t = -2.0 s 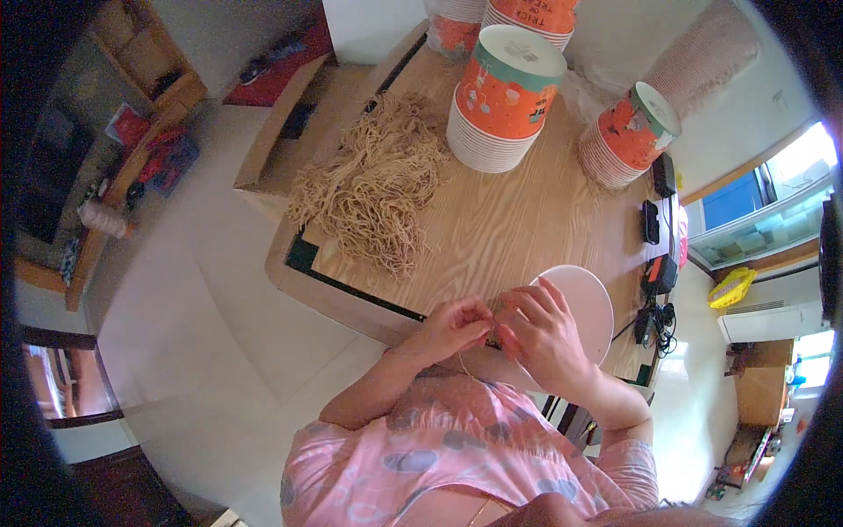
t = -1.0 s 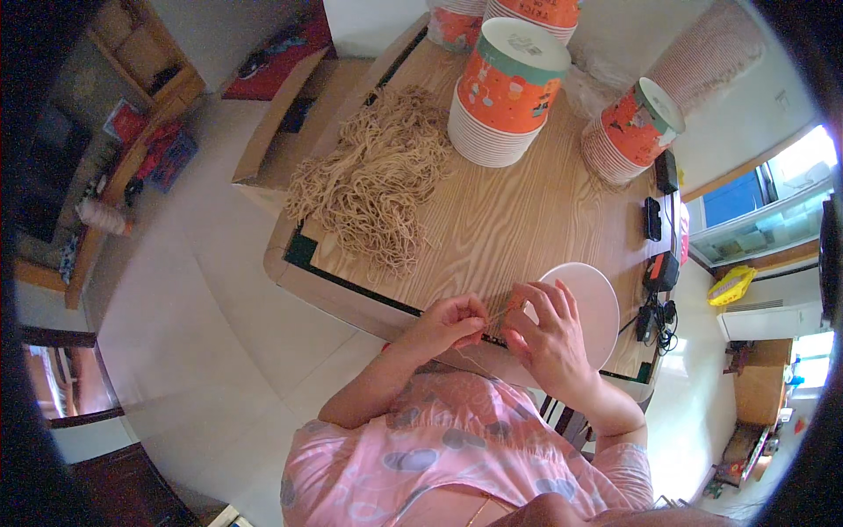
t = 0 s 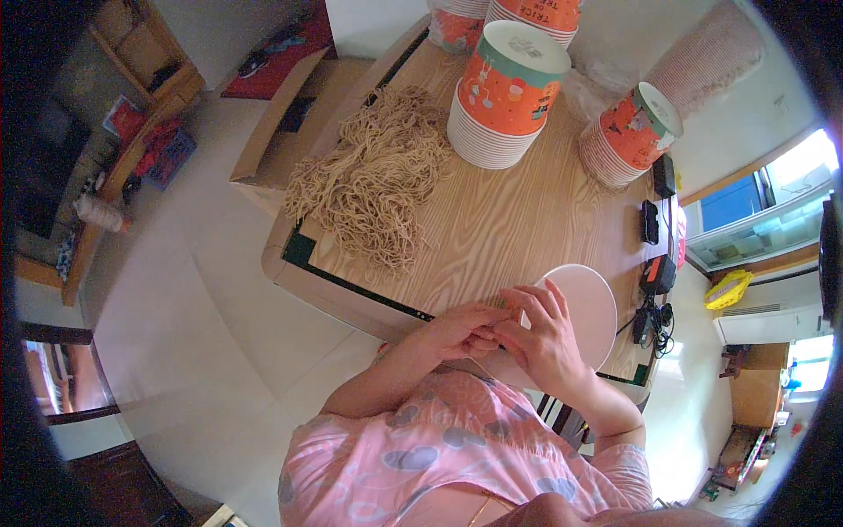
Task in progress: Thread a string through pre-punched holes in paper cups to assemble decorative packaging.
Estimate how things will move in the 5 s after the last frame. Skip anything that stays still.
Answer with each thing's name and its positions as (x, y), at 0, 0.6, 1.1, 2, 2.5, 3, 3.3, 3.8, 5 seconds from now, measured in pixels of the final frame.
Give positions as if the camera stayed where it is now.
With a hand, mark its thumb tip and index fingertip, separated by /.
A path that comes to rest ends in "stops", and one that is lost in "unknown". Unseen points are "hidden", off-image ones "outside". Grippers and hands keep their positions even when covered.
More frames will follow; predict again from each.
tan twine string: (472, 360) (471, 356) (471, 355) (474, 355) (476, 356) (476, 353) (483, 357) (488, 355) (480, 361)
left hand: (501, 305)/(499, 322) (496, 311)/(497, 319) (493, 307)/(493, 313) (495, 309)/(495, 317) (498, 308)/(498, 315) (501, 310)/(502, 313) (507, 325)/(503, 318) (510, 322)/(509, 314) (500, 316)/(497, 307)
right hand: (507, 341)/(501, 327) (519, 331)/(521, 321) (523, 326)/(532, 317) (517, 336)/(520, 320) (516, 335)/(518, 320) (516, 329)/(523, 321) (521, 318)/(528, 312) (520, 315)/(515, 306) (518, 315)/(515, 307)

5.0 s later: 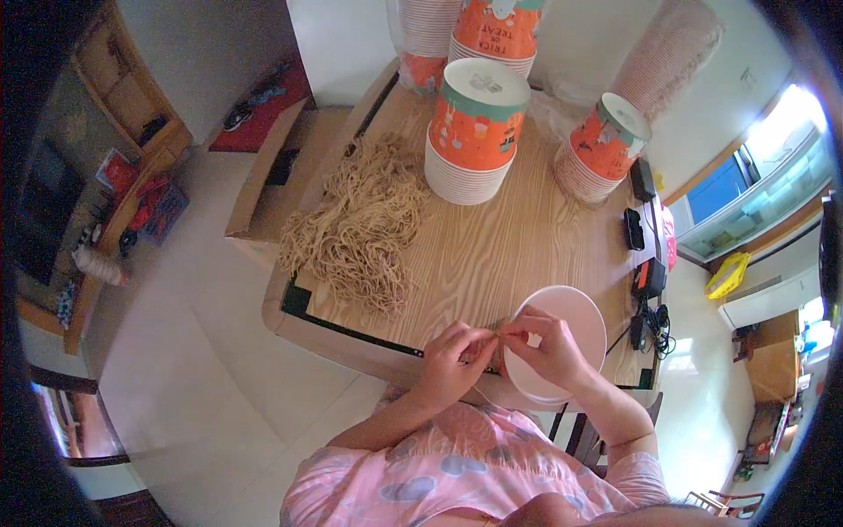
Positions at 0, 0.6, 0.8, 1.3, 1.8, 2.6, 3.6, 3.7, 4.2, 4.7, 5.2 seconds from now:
left hand: (491, 344)/(487, 335) (476, 345)/(470, 322) (492, 351)/(488, 321) (482, 350)/(481, 339) (484, 344)/(480, 339) (479, 344)/(478, 339) (475, 346)/(473, 337) (483, 346)/(482, 331) (484, 344)/(483, 335) (482, 347)/(483, 340) (462, 344)/(466, 344)
right hand: (509, 340)/(505, 334) (511, 338)/(505, 330) (511, 340)/(506, 331) (498, 350)/(493, 335) (502, 343)/(503, 336) (497, 343)/(498, 336) (506, 339)/(499, 328) (505, 339)/(497, 327) (500, 340)/(498, 331) (499, 342)/(500, 335) (492, 345)/(495, 339)

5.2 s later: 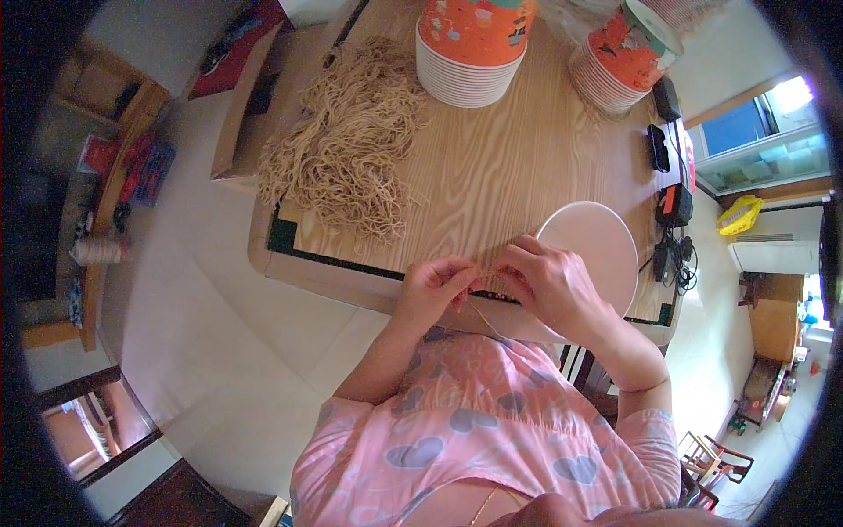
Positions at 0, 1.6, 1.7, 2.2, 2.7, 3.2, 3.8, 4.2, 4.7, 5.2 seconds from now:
orange paper cup with white interior: (580, 269) (580, 275) (579, 276) (573, 276) (569, 284) (575, 287) stops
tan twine string: (477, 312) (466, 315) (466, 316) (451, 322) (451, 317) (454, 329) stops
left hand: (472, 272)/(476, 271) (478, 254)/(478, 250) (479, 260)/(478, 253) (473, 265)/(474, 260) (467, 253)/(460, 252) (519, 257)/(517, 247) (520, 247)/(515, 240) (529, 251)/(530, 244) (534, 247)/(535, 243) (536, 257)/(538, 250)
right hand: (507, 277)/(510, 269) (523, 275)/(517, 262) (525, 276)/(519, 262) (501, 268)/(500, 254) (515, 248)/(523, 236) (530, 253)/(537, 242) (559, 245)/(544, 236) (566, 265)/(544, 245) stops

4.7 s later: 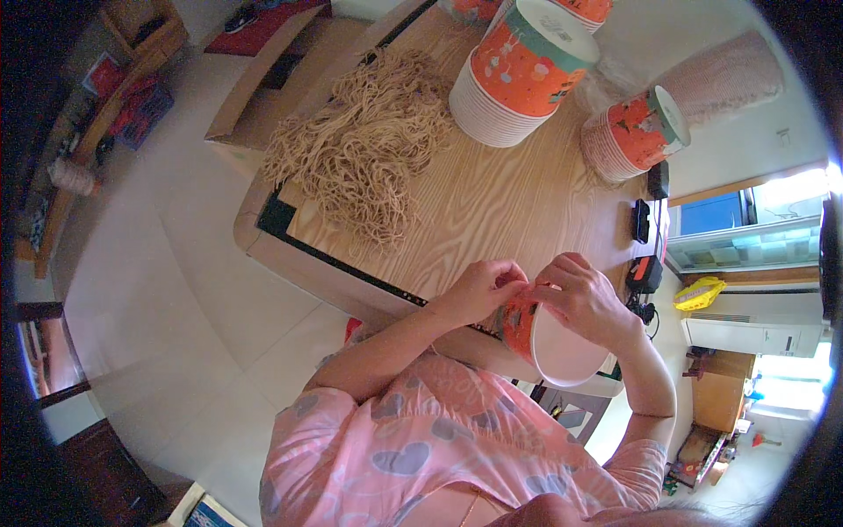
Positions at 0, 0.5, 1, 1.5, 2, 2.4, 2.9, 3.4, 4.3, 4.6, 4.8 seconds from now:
orange paper cup with white interior: (556, 331) (557, 330) (558, 332) (557, 333) (556, 341) (556, 341) (556, 345) (549, 354) (547, 362) (552, 364) (553, 368)
tan twine string: (435, 350) (436, 350) (434, 349) (435, 349) (435, 349) hidden hidden hidden (424, 315) stops
left hand: (521, 286)/(522, 283) (522, 296)/(523, 290) (511, 286)/(510, 283) (529, 294)/(528, 287) (536, 295)/(534, 288) (532, 298)/(529, 291) (531, 300)/(528, 293) (531, 328)/(531, 318) (526, 331)/(526, 323) (527, 326)/(523, 319) (526, 317)/(522, 313)
right hand: (548, 307)/(538, 294) (548, 302)/(539, 291) (553, 303)/(541, 294) (551, 300)/(547, 289) (550, 302)/(549, 290) (551, 303)/(551, 293) (552, 310)/(552, 296) (561, 339)/(554, 324) (554, 345)/(550, 333) (557, 346)/(551, 333) (557, 338)/(551, 324)

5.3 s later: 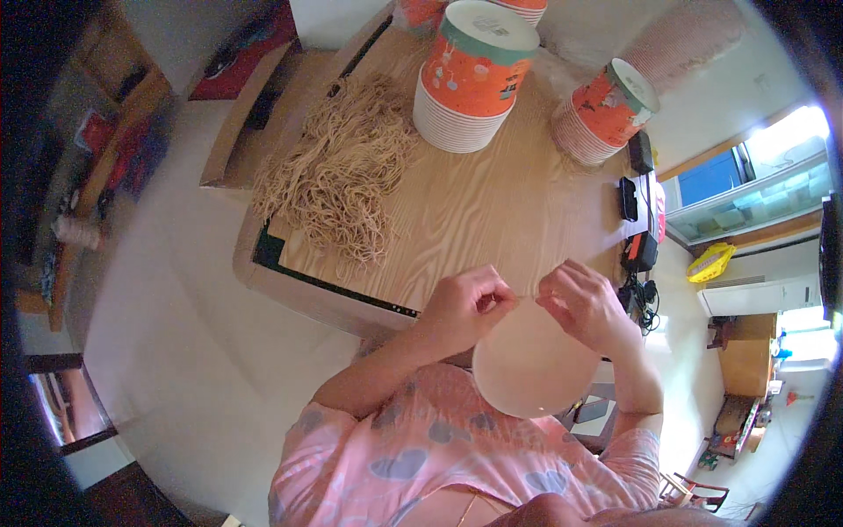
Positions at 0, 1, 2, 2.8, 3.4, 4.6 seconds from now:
orange paper cup with white interior: (535, 356) (549, 242) stops
tan twine string: (520, 298) (502, 290) (483, 276) (513, 268) (521, 271) (533, 265)
left hand: (513, 303)/(509, 300) (450, 326)/(446, 322) (457, 333)/(459, 328) (465, 341)/(469, 331) (516, 336)/(517, 331) (533, 306)/(548, 296)
right hand: (546, 305)/(548, 291) (590, 222)/(586, 212) (563, 336)/(568, 318) (528, 324)/(530, 304) (513, 340)/(519, 315) (516, 317)/(514, 319)

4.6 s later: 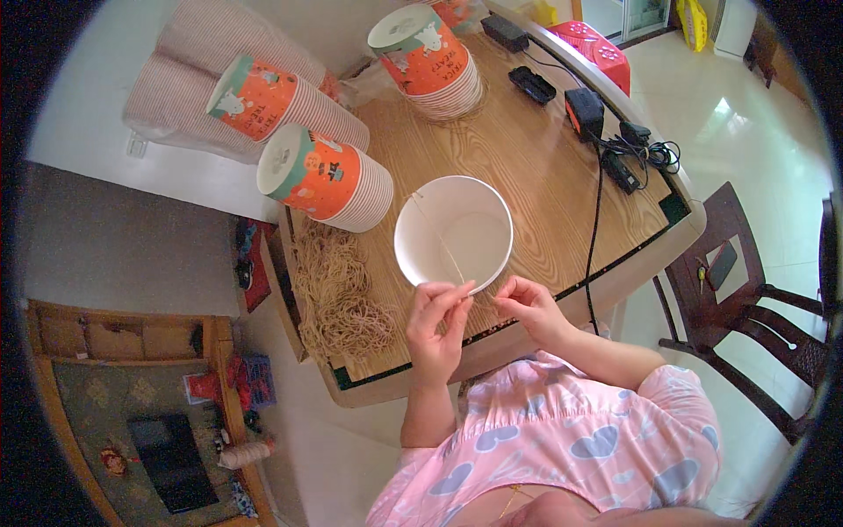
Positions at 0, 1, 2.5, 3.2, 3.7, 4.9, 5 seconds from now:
tan twine string: (456, 263) (440, 243) (454, 274) (451, 270) (479, 276) (493, 285) (492, 286)
left hand: (470, 299)/(470, 284) (477, 281)/(485, 271) (498, 308)/(485, 299) (494, 297)/(501, 294) (468, 280)/(471, 276) (492, 304)/(486, 299) (493, 305)/(486, 299)
right hand: (497, 303)/(500, 304) (493, 293)/(497, 296) (480, 275)/(486, 270) (478, 276)/(483, 271) (493, 282)/(491, 277) (507, 293)/(511, 287) (510, 295)/(514, 288)

